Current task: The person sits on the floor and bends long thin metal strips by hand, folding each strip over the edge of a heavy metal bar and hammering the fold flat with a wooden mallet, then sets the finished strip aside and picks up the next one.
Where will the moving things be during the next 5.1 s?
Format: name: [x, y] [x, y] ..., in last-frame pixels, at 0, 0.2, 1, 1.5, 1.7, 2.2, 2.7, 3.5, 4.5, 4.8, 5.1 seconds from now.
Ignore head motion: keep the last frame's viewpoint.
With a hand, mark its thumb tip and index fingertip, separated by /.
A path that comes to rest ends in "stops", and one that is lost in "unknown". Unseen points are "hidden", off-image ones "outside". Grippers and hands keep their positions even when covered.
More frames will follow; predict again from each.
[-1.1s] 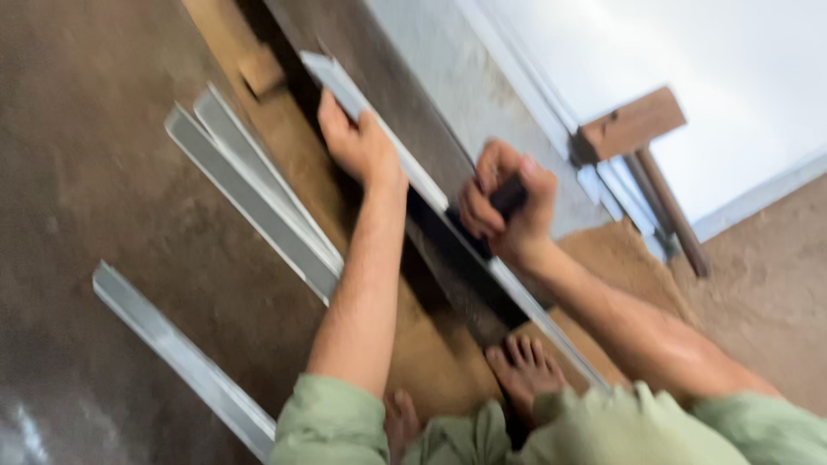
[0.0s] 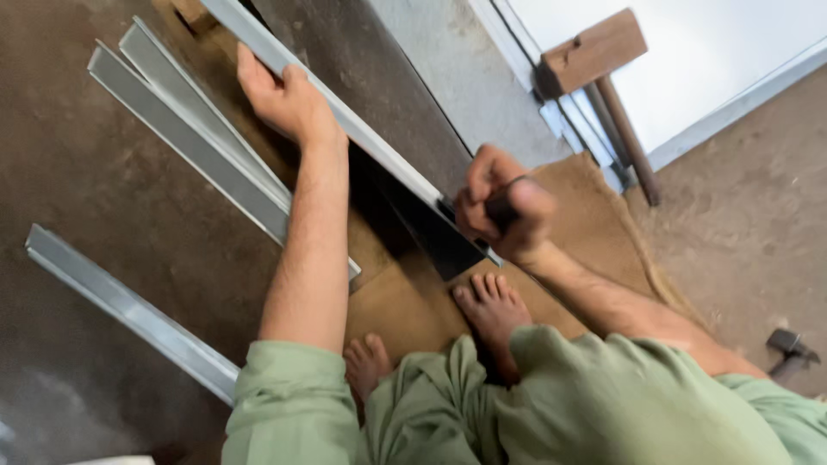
folded metal strip: [346, 123] [318, 141] [335, 197] [362, 193] [338, 191] [126, 213] outside [98, 369] stops
folded metal strip: [213, 161] [213, 161] [213, 161] [213, 161] [213, 161] [213, 161] [213, 161] [213, 166] [334, 109] [353, 114] [331, 90]
wide-blade metal chisel: [488, 213] [570, 232] [631, 249] stops
thin metal rod: hidden [537, 277] hidden hidden hidden [412, 198] [334, 132] [328, 101] [360, 106] [386, 122] [436, 180]
left hand: [291, 60]/[256, 31] [304, 102]/[257, 87] [229, 65]/[222, 77] [238, 55]/[205, 65] [267, 70]/[175, 91] [228, 107]/[207, 109] [37, 300]/outside [253, 172]/[211, 165] [411, 136]/[347, 107] [415, 137]/[373, 109] [402, 110]/[357, 82]
right hand: [537, 176]/[488, 191] [589, 217]/[549, 219] [562, 278]/[572, 287] [607, 278]/[612, 297] [598, 263]/[609, 277] [426, 226]/[456, 226] [464, 318]/[452, 281] [491, 255]/[481, 219] [453, 247]/[440, 225] [604, 142]/[643, 114] [630, 145]/[641, 152]

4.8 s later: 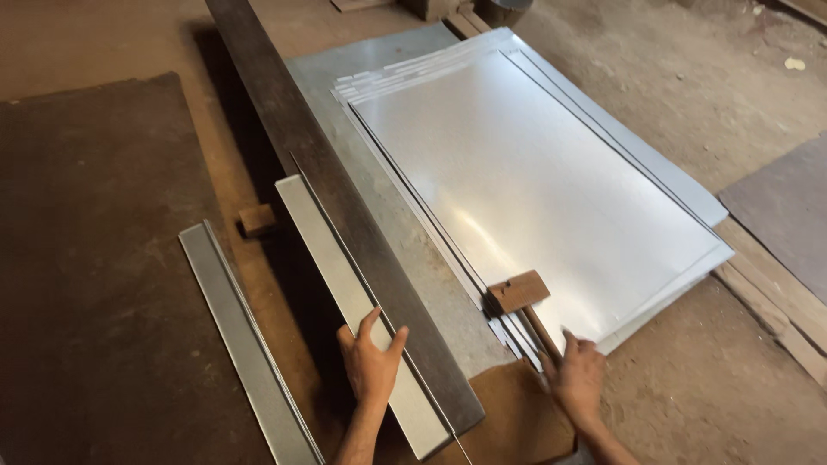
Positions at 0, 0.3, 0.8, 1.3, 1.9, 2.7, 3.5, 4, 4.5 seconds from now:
folded metal strip: [362, 314] [351, 296] [350, 276] [356, 289] [358, 288] [361, 298] [366, 304] [371, 318] [391, 339]
wooden mallet: [530, 313] [533, 313] [443, 345] [470, 378] [457, 353] [474, 366] [506, 379] [495, 368] [430, 273]
thin metal rod: [385, 323] [420, 372] [435, 391] [436, 392] [437, 389] [437, 394] [438, 395] [435, 384] [420, 352]
left hand: [406, 336]/[376, 313] [401, 315]/[371, 293] [387, 290]/[362, 266] [390, 292]/[364, 268] [391, 290]/[366, 266] [388, 293]/[364, 269] [388, 292]/[363, 270] [411, 326]/[382, 297] [400, 300]/[371, 271]
right hand: [538, 358]/[559, 341] [556, 363]/[564, 370] [484, 409]/[469, 372] [518, 445]/[501, 405] [503, 420]/[489, 380] [506, 431]/[499, 389] [534, 443]/[527, 402] [532, 435]/[523, 394] [463, 322]/[454, 299]

